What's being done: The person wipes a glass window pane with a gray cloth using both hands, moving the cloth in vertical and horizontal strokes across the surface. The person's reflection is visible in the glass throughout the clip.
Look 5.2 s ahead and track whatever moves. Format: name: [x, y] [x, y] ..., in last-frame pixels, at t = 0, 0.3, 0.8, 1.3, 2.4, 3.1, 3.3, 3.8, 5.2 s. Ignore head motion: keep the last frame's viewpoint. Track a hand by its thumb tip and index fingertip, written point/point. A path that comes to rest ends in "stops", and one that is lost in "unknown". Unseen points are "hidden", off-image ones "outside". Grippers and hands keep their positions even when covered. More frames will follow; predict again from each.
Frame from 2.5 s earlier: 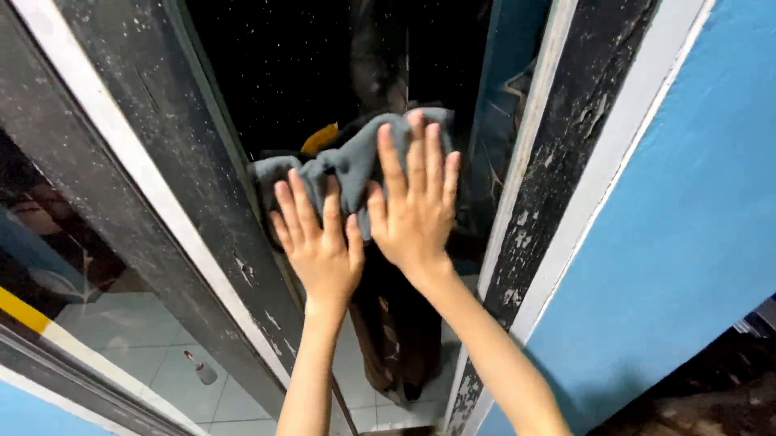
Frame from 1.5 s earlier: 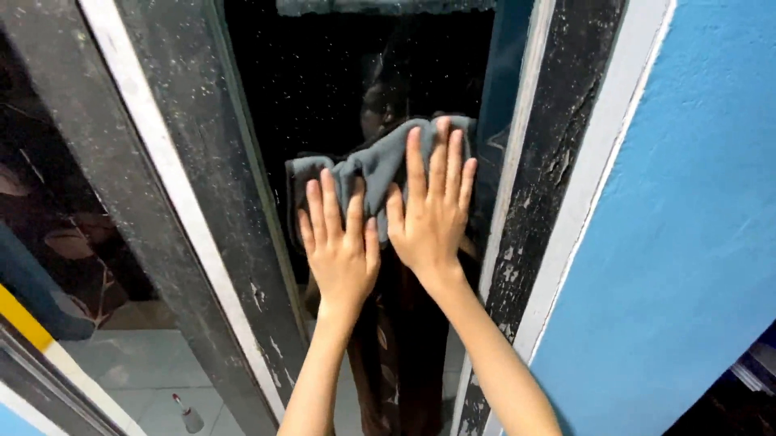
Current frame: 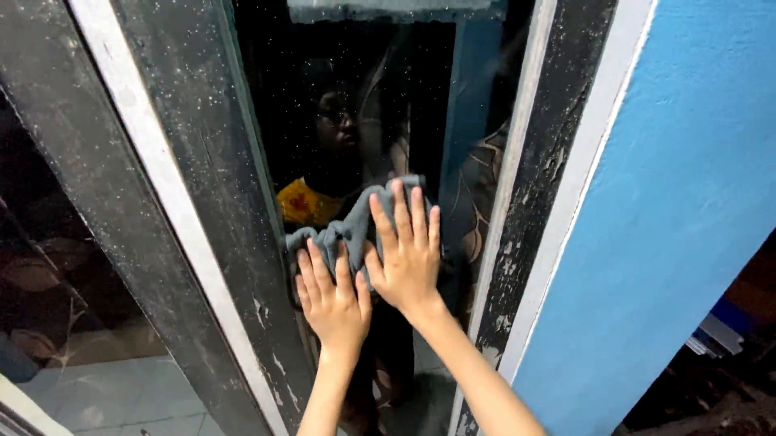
gray cloth: [360, 233] [401, 237] [371, 127] [406, 186] [358, 221] [390, 356] [391, 362] [422, 287] [402, 311]
left hand: [361, 274]/[342, 244] [399, 267]/[388, 236] [370, 181]/[355, 137] [400, 230]/[386, 193] [370, 269]/[351, 235] [386, 382]/[358, 368] [372, 368]/[341, 354] [412, 287]/[418, 259] [400, 306]/[401, 280]
right hand: [369, 242]/[371, 195] [412, 246]/[443, 204] [383, 137]/[413, 69] [412, 195]/[438, 144] [371, 226]/[356, 188] [406, 352]/[408, 327] [410, 357]/[411, 332] [430, 320]/[441, 295] [411, 343]/[414, 317]

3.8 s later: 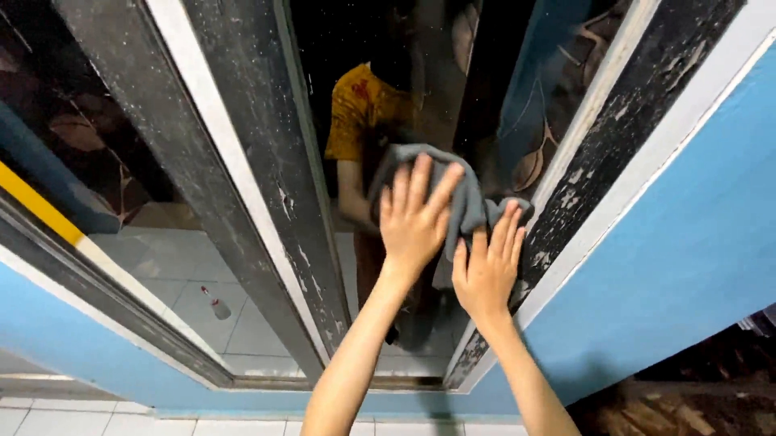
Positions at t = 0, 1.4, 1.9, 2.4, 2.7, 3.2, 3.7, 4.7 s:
gray cloth: [458, 202] [431, 224] [442, 81] [450, 155] [406, 113] outside [433, 73] outside
left hand: [447, 201]/[460, 170] [430, 218]/[435, 190] [437, 76]/[435, 8] [447, 154]/[465, 108] [393, 114]/[382, 52] outside [427, 70]/outside outside
right hand: [460, 239]/[477, 215] [435, 257]/[444, 232] [451, 161]/[467, 119] [448, 209]/[459, 170] [421, 172]/[426, 139] [483, 71]/outside [444, 144]/[447, 102] [508, 61]/outside

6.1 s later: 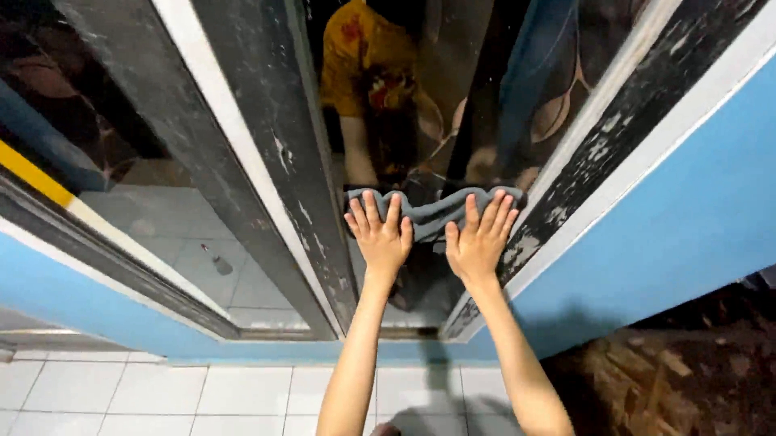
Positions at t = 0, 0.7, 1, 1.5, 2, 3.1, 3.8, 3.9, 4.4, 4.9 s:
gray cloth: [429, 216] [422, 257] [422, 258] [418, 220] [407, 259] [421, 245] [400, 200] [396, 215] [453, 210] [409, 166]
left hand: [408, 218]/[397, 194] [402, 256]/[401, 239] [400, 259]/[396, 240] [398, 229]/[380, 206] [402, 268]/[392, 246] [410, 258]/[399, 238] [394, 229]/[375, 202] [395, 239]/[376, 213] [433, 234]/[427, 207] [405, 206]/[394, 180]
right hand: [449, 223]/[472, 192] [439, 264]/[454, 244] [441, 261]/[459, 242] [437, 216]/[459, 191] [419, 264]/[428, 244] [435, 247]/[453, 227] [414, 207]/[418, 177] [411, 221]/[412, 194] [467, 209]/[503, 183] [425, 174]/[425, 133]

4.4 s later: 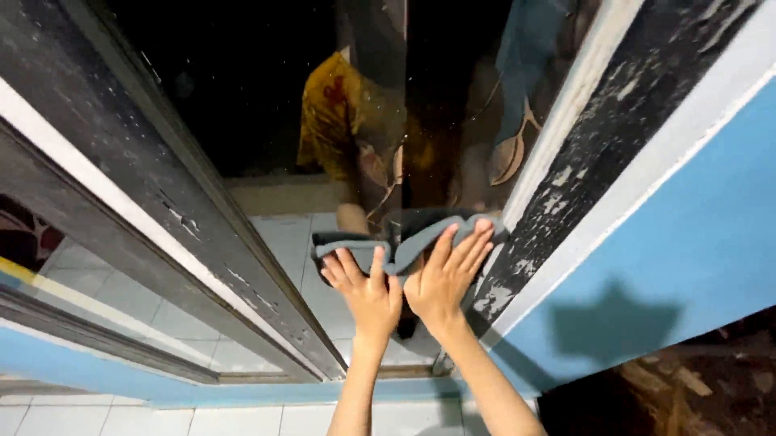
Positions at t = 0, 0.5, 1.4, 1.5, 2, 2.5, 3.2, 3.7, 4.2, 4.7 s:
gray cloth: [405, 251] [339, 211] [333, 172] [334, 188] [391, 124] [353, 163] [303, 4] [369, 207] [341, 65] [414, 148]
left hand: [390, 274]/[379, 247] [346, 251]/[324, 226] [337, 220]/[301, 180] [344, 233]/[310, 196] [383, 174]/[348, 118] [365, 221]/[324, 184] [332, 116]/[250, 45] [353, 233]/[314, 199] outside [417, 144]/[425, 72]
right hand: [418, 251]/[452, 222] [355, 220]/[345, 177] [356, 179]/[350, 122] [357, 198]/[350, 150] [428, 112]/[466, 28] [376, 177]/[383, 114] outside [400, 209]/[408, 164] [393, 167]/[419, 97] [412, 233]/[434, 197]

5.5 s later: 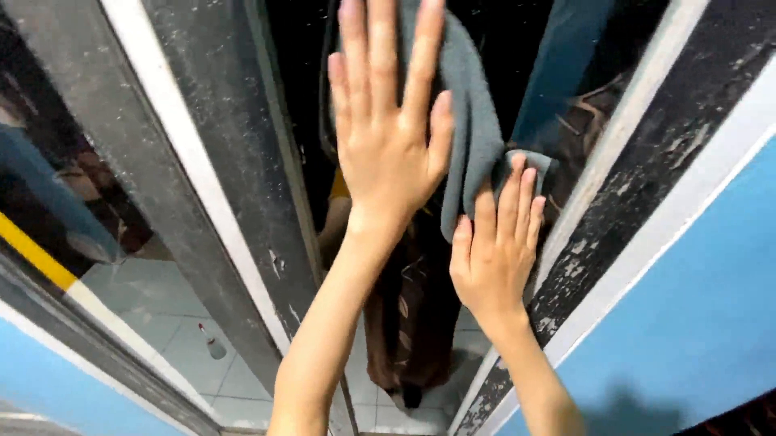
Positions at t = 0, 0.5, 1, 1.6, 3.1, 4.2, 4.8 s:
gray cloth: [458, 121] [457, 232] [412, 237] [467, 275] [415, 343] [382, 343] [436, 336]
left hand: [446, 89]/[434, 12] [453, 230]/[477, 189] [405, 230]/[399, 190] [476, 270]/[507, 249] [412, 342]/[422, 327] [381, 368]/[371, 342] [422, 353]/[413, 327]
right hand: [465, 221]/[484, 180] [454, 292]/[474, 262] [425, 297]/[433, 271] [451, 328]/[463, 317] [427, 367]/[444, 348] [384, 345]/[384, 323] [461, 321]/[478, 307]

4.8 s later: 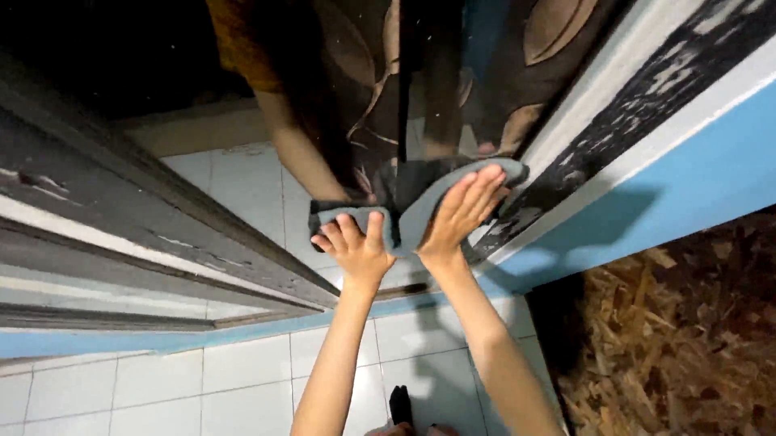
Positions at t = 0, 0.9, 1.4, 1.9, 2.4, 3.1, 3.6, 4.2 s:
gray cloth: [412, 218] [391, 265] [390, 264] [381, 211] [388, 245] [386, 257] [379, 260] [377, 237]
left hand: [397, 237]/[380, 211] [376, 270]/[371, 255] [378, 274]/[372, 257] [372, 223]/[371, 197] [377, 249]/[372, 235] [364, 261]/[348, 252] [349, 264]/[343, 265] [381, 247]/[371, 231]
right hand: [446, 195]/[470, 171] [405, 261]/[417, 245] [402, 261]/[412, 244] [380, 223]/[398, 181] [397, 250]/[421, 225] [410, 257]/[421, 240] [416, 267]/[422, 249] [397, 242]/[398, 223]

